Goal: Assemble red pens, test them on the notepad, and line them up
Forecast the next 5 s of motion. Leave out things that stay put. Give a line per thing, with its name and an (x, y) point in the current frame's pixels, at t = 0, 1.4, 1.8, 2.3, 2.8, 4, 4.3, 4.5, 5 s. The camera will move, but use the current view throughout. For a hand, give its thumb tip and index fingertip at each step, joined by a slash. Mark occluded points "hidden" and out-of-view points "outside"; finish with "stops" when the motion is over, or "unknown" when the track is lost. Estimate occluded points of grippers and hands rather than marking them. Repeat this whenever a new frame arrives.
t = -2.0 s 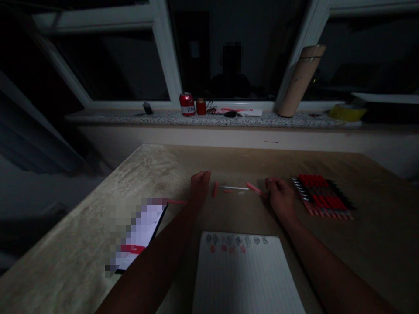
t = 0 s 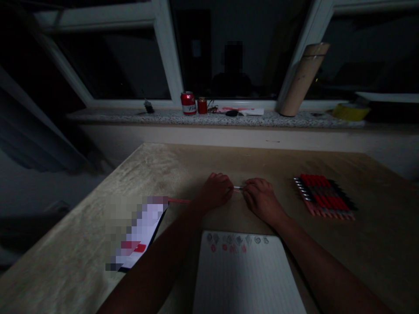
pink pen rear barrel with clicker: hidden (252, 185) (247, 186) (241, 187) (240, 189) (254, 184) stops
left hand: (233, 191)/(231, 190) (233, 190)/(232, 189) (231, 187)/(231, 188) (234, 190)/(233, 189) (234, 190)/(236, 188) (234, 188)/(238, 179) (230, 187)/(234, 180) (228, 190)/(230, 185) (229, 187)/(228, 187)
right hand: (246, 193)/(243, 191) (254, 187)/(257, 187) (252, 189)/(250, 187) (248, 192)/(245, 189) (248, 194)/(242, 190) (257, 183)/(252, 181) stops

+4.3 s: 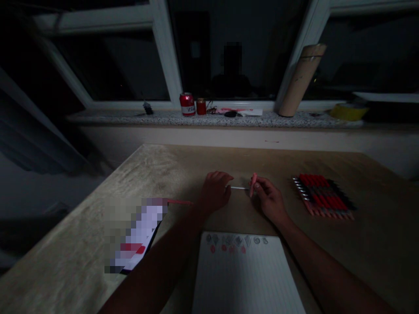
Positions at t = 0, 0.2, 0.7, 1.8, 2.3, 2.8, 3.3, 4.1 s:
pink pen rear barrel with clicker: (253, 184) (253, 184) (253, 184) (247, 190) stops
white ink refill: (237, 188) (237, 188) (237, 189) (233, 168) (238, 177) (242, 174) stops
left hand: (229, 188)/(233, 181) (227, 191)/(229, 186) (228, 188)/(228, 188) (226, 163)/(222, 157) (238, 173)/(235, 168) (240, 185)/(238, 179) (221, 184)/(222, 182) (230, 179)/(232, 178)
right hand: (256, 184)/(252, 181) (257, 184)/(252, 182) (256, 184)/(252, 182) (248, 190)/(243, 185) stops

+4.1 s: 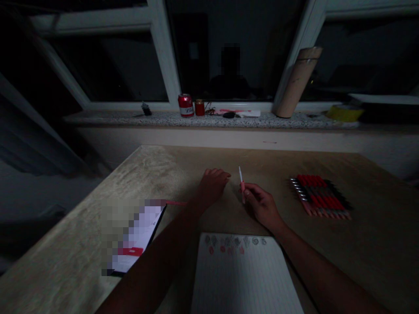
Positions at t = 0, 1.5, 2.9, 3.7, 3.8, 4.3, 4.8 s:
pink pen front barrel: hidden hidden hidden (221, 186) (224, 181) (228, 159) (228, 160)
left hand: (228, 180)/(230, 179) (235, 167)/(234, 165) (237, 179)/(239, 180) (222, 187)/(220, 188) (227, 183)/(225, 184) (230, 162)/(231, 163) (230, 163)/(232, 163)

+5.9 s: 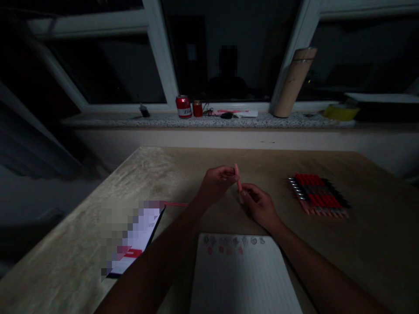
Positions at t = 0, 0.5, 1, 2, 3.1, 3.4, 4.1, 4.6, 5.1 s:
left hand: (240, 178)/(238, 176) (239, 178)/(239, 177) (242, 181)/(240, 176) (238, 176)/(236, 170) (238, 177)/(237, 171) (239, 177)/(237, 170) (240, 176)/(234, 169) (238, 175)/(234, 166) (237, 173)/(235, 165)

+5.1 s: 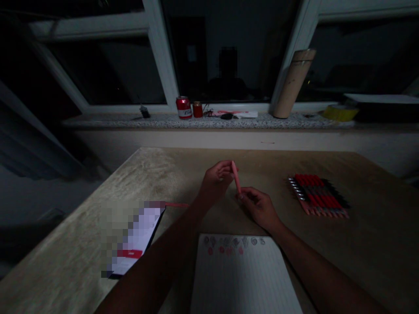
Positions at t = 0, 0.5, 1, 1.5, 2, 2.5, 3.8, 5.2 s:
pink pen rear barrel with clicker: (240, 193) (240, 193) (239, 193) (239, 193) (239, 193) (238, 193) (256, 184) (259, 187)
pink pen front barrel: (235, 171) (236, 172) (236, 173) (235, 172) (233, 172) (232, 173) (228, 176) (237, 187)
left hand: (237, 174)/(235, 165) (237, 175)/(236, 165) (238, 175)/(236, 167) (238, 174)/(235, 172) (238, 174)/(237, 174) (237, 173)/(238, 177) (234, 177)/(232, 178) (241, 191)/(237, 188)
right hand: (240, 196)/(237, 194) (240, 196)/(237, 194) (240, 196)/(237, 194) (239, 197)/(237, 194) (239, 198)/(237, 195) (239, 197)/(235, 196) (254, 186)/(253, 185) (269, 179)/(258, 184)

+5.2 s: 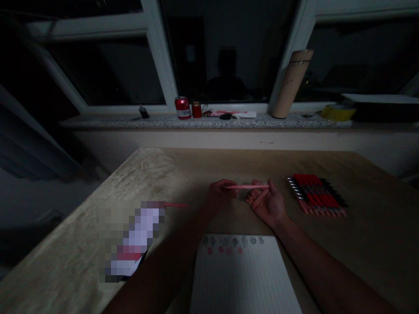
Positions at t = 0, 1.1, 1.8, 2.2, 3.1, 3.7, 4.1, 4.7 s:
pink pen rear barrel with clicker: (258, 187) (258, 186) (260, 186) (257, 184) (276, 196) (299, 212) (293, 229) (287, 228)
pink pen front barrel: (236, 187) (237, 187) (237, 187) (236, 187) (249, 196) (278, 216) (270, 238) (270, 238)
left hand: (240, 191)/(236, 188) (240, 192)/(236, 187) (239, 191)/(235, 186) (240, 192)/(236, 188) (251, 202)/(248, 198) (261, 225)/(260, 217) (243, 235)/(246, 235) (247, 241)/(247, 239)
right hand: (268, 178)/(257, 184) (267, 179)/(256, 182) (271, 178)/(256, 181) (270, 178)/(252, 182) (299, 184)/(267, 195) (264, 217)/(264, 221) (254, 243)/(265, 244) (253, 241)/(266, 245)

